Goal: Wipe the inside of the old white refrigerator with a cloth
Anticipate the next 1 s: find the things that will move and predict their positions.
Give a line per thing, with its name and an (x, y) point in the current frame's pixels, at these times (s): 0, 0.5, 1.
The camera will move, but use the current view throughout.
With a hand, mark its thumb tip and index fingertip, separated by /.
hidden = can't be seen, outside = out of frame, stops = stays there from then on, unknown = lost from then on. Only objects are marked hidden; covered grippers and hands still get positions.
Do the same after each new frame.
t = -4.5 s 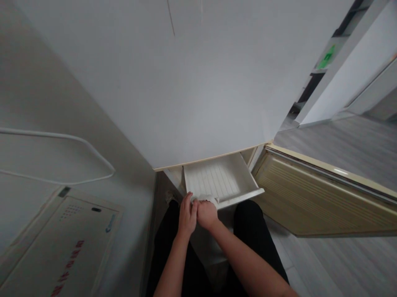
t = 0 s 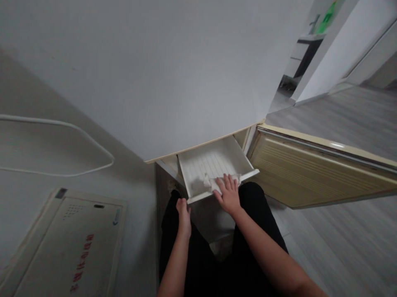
white cloth: (221, 181) (252, 170) (240, 171)
white plastic fridge drawer: (214, 169) (216, 167) (221, 154)
left hand: (183, 200)/(182, 198) (208, 191)/(214, 192) (208, 161)/(215, 161)
right hand: (215, 191)/(217, 178) (251, 175)/(255, 167) (244, 171)/(236, 173)

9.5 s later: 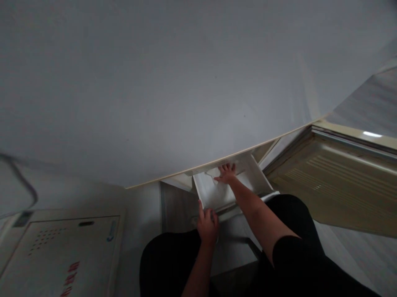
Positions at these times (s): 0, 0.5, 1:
right hand: (215, 178)/(219, 166) (211, 186)/(214, 169) (222, 181)/(226, 163)

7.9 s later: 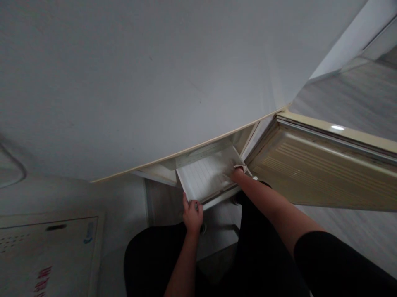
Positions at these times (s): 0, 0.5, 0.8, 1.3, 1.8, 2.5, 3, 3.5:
white cloth: hidden (205, 199) (203, 202) (248, 178) (210, 202) (243, 193) hidden hidden
left hand: (198, 204)/(199, 205) (191, 203)/(187, 200) (192, 203)/(188, 199) (203, 205)/(195, 199) (198, 202)/(191, 198) (196, 205)/(191, 204) (198, 205)/(192, 204) (196, 207)/(191, 207)

